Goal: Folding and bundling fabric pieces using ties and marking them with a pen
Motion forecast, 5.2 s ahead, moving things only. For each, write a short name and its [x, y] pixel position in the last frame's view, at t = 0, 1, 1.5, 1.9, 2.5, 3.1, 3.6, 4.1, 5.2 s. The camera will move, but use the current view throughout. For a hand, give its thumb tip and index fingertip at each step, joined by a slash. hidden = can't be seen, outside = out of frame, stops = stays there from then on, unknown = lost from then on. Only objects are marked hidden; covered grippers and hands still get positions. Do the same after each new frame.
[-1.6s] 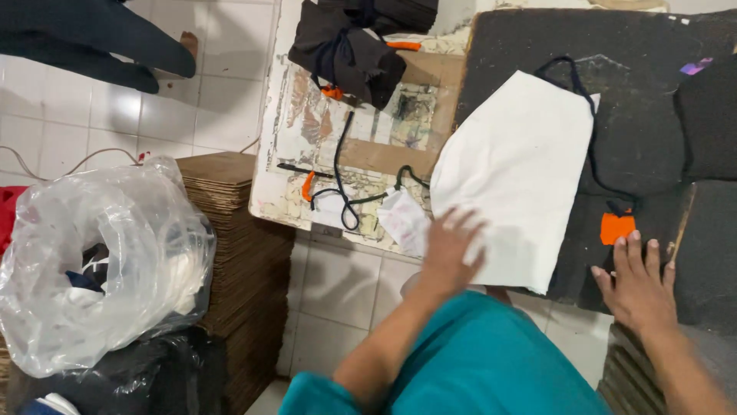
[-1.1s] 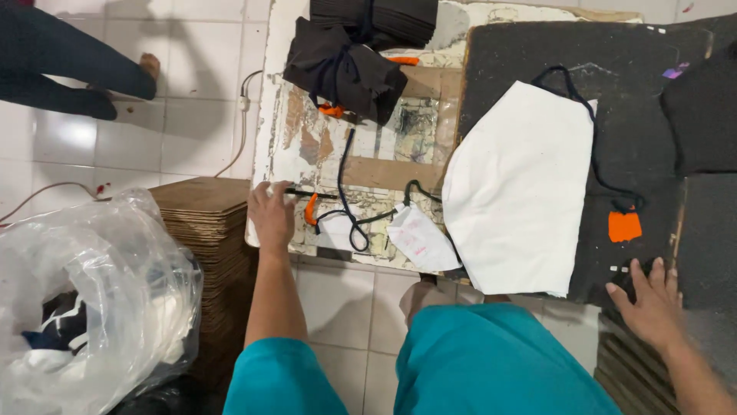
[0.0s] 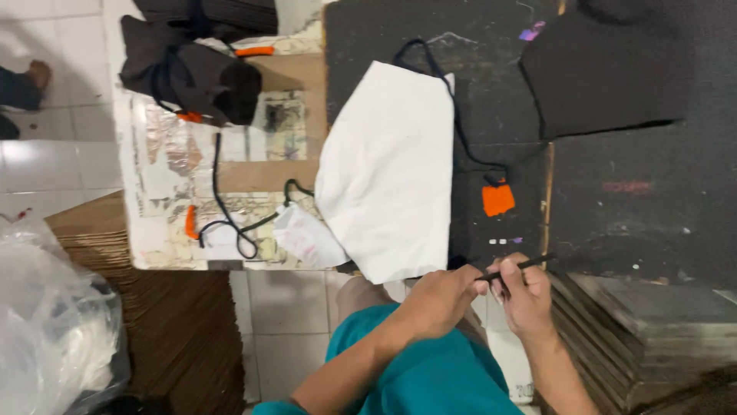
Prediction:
black pen: [516, 267] [541, 218] [561, 219] [551, 212] [534, 212] [530, 214] [532, 214] [534, 216] [538, 211]
left hand: [485, 285]/[475, 289] [487, 210]/[497, 201] [486, 227]/[505, 199] [490, 236]/[499, 199] [478, 231]/[497, 199] [475, 236]/[494, 208] stops
right hand: [508, 263]/[492, 275] [515, 199]/[514, 198] [528, 202]/[529, 202] [527, 202]/[529, 205] [510, 196]/[509, 197] [504, 196]/[504, 197] [508, 197]/[507, 198] [509, 197]/[507, 197] [517, 194]/[516, 196]

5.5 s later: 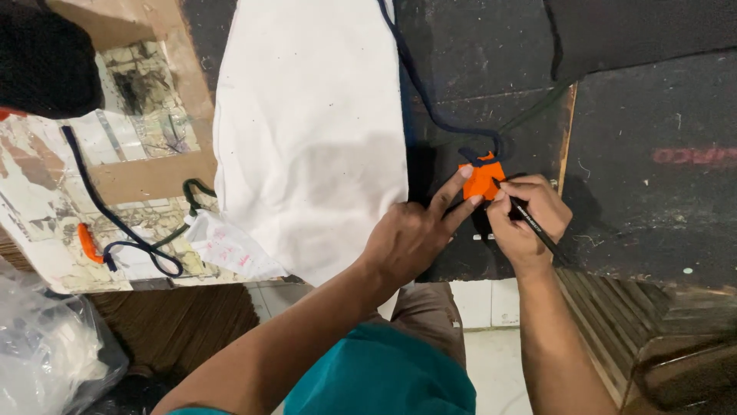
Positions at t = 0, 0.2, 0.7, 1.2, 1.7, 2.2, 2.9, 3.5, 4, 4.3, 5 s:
black pen: [531, 221] [528, 219] [545, 228] [530, 243] [523, 243] [527, 244] [530, 239] [585, 299] outside outside outside
left hand: [444, 232]/[476, 196] [444, 231]/[475, 195] [436, 215]/[477, 198] [443, 220]/[479, 202] [448, 232]/[479, 202] [446, 231]/[478, 202] [449, 231]/[480, 203] [454, 295]/[428, 216] [495, 362]/[487, 314] [460, 392]/[441, 323] [240, 401]/[203, 345]
right hand: [507, 186]/[501, 187] [503, 183]/[498, 185] [507, 199]/[510, 192] [503, 211]/[498, 210] [493, 207]/[488, 206] [495, 207]/[491, 207] [502, 203]/[497, 200] [527, 278]/[522, 268] [521, 386]/[528, 376] [481, 400]/[486, 392] outside

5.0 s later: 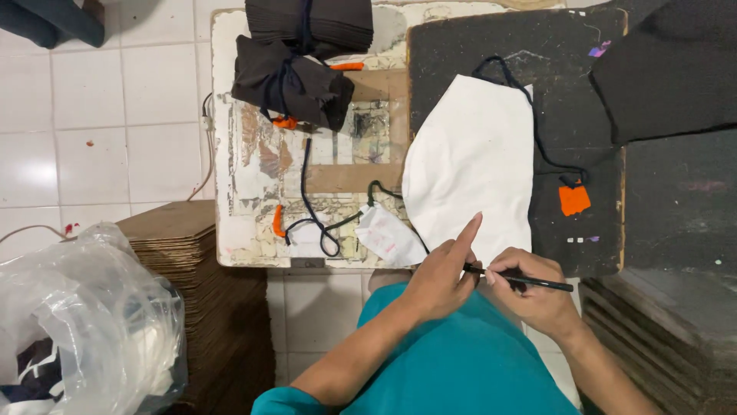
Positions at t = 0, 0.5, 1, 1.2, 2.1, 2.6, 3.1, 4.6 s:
black pen: [524, 279] [459, 276] [289, 222] [249, 209] [263, 212] stops
stack of white and navy fabric pieces: [472, 171] [472, 171] [472, 171] [472, 171] [472, 171] [473, 174] [471, 176] [517, 234]
navy cord with orange tag: [537, 136] [537, 136] [537, 136] [537, 136] [566, 88] [580, 105] stops
left hand: [477, 272]/[479, 216] [435, 282]/[423, 224] [302, 217]/[302, 214] [257, 223]/[249, 219] [439, 279]/[431, 273] [462, 256]/[443, 261] [465, 259]/[451, 265] [452, 250]/[424, 210]
right hand: [485, 275]/[488, 274] [428, 281]/[423, 274] [442, 265]/[444, 237] [493, 247]/[497, 232] [570, 82]/[570, 68] [498, 102]/[501, 85] [503, 122]/[495, 119] [566, 275]/[594, 240]

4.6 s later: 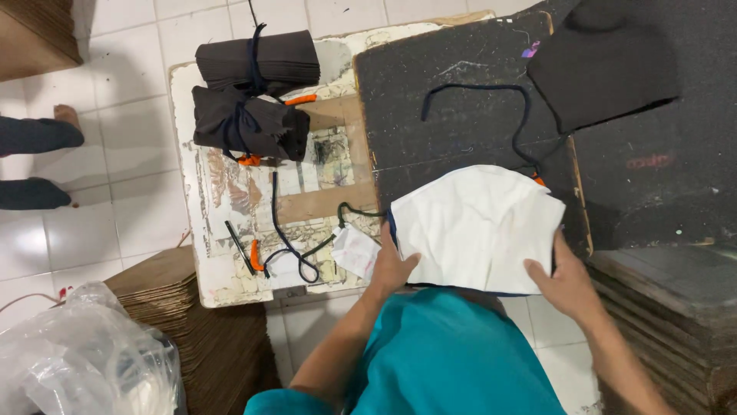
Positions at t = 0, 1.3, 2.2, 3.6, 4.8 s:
stack of white and navy fabric pieces: [476, 228] [441, 223] [462, 214] [447, 198] [470, 192]
left hand: [419, 253]/[388, 219] [425, 243]/[398, 229] [444, 234]/[409, 204] [449, 233]/[428, 217] [481, 221]/[456, 204]
right hand: [522, 261]/[546, 223] [451, 230]/[470, 221] [465, 229]/[457, 211] [542, 153]/[545, 145] [605, 209]/[602, 205]

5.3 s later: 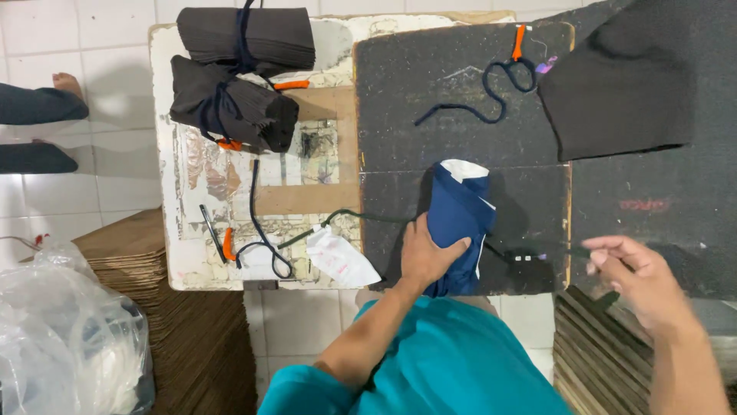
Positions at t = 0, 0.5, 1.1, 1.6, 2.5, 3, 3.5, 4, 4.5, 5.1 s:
dark green tie with white label: [341, 254] [337, 254] [371, 210] [447, 191] [484, 235] [465, 230] [464, 229] [461, 233] [460, 238] [464, 230]
left hand: [467, 239]/[427, 214] [412, 225]/[416, 224] [462, 237]/[440, 241] [471, 221]/[456, 199] [431, 228]/[445, 233] [424, 198]/[440, 203] [458, 256]/[461, 240] [457, 256]/[452, 246] [442, 252]/[446, 254] [391, 219]/[392, 234]
right hand: [594, 258]/[581, 252] [534, 261]/[521, 248] [460, 283]/[462, 278] [473, 236]/[473, 230] [520, 254]/[513, 253] [463, 244]/[463, 234] [476, 236]/[474, 236] [467, 241]/[465, 247] [467, 245]/[462, 250] [495, 236]/[494, 241]

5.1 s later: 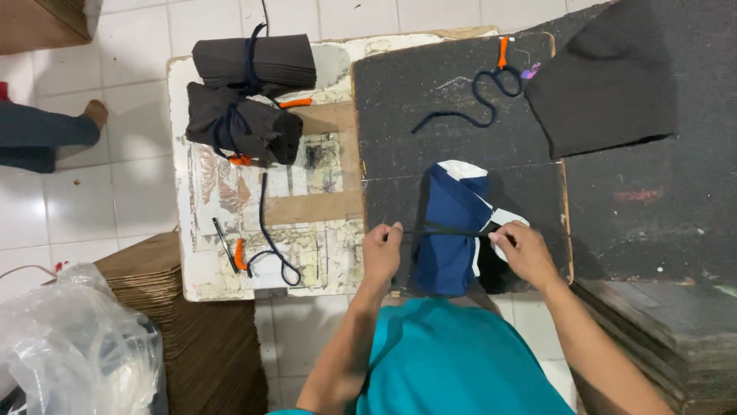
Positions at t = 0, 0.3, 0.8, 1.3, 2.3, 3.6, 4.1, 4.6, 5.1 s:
stack of white and navy fabric pieces: [451, 228] [451, 228] [451, 228] [451, 228] [451, 228] [451, 228] [451, 228] [446, 238] [319, 355]
dark green tie with white label: [466, 233] [460, 235] [463, 235] [461, 234] [452, 193] [445, 205] [450, 211] [454, 211] [334, 287]
left hand: [395, 225]/[396, 239] [404, 201]/[407, 216] [384, 202]/[390, 222] [453, 235]/[439, 227] [452, 224]/[445, 240] [444, 236]/[440, 236] [446, 242]/[440, 245] [448, 248]/[425, 224] [331, 378]/[327, 325]
right hand: [496, 236]/[496, 241] [481, 223]/[480, 235] [471, 239]/[489, 239] [466, 235]/[481, 235] [451, 217]/[449, 207] [455, 235]/[459, 237] [469, 211]/[471, 203] [462, 234]/[486, 223] [384, 312]/[388, 267]

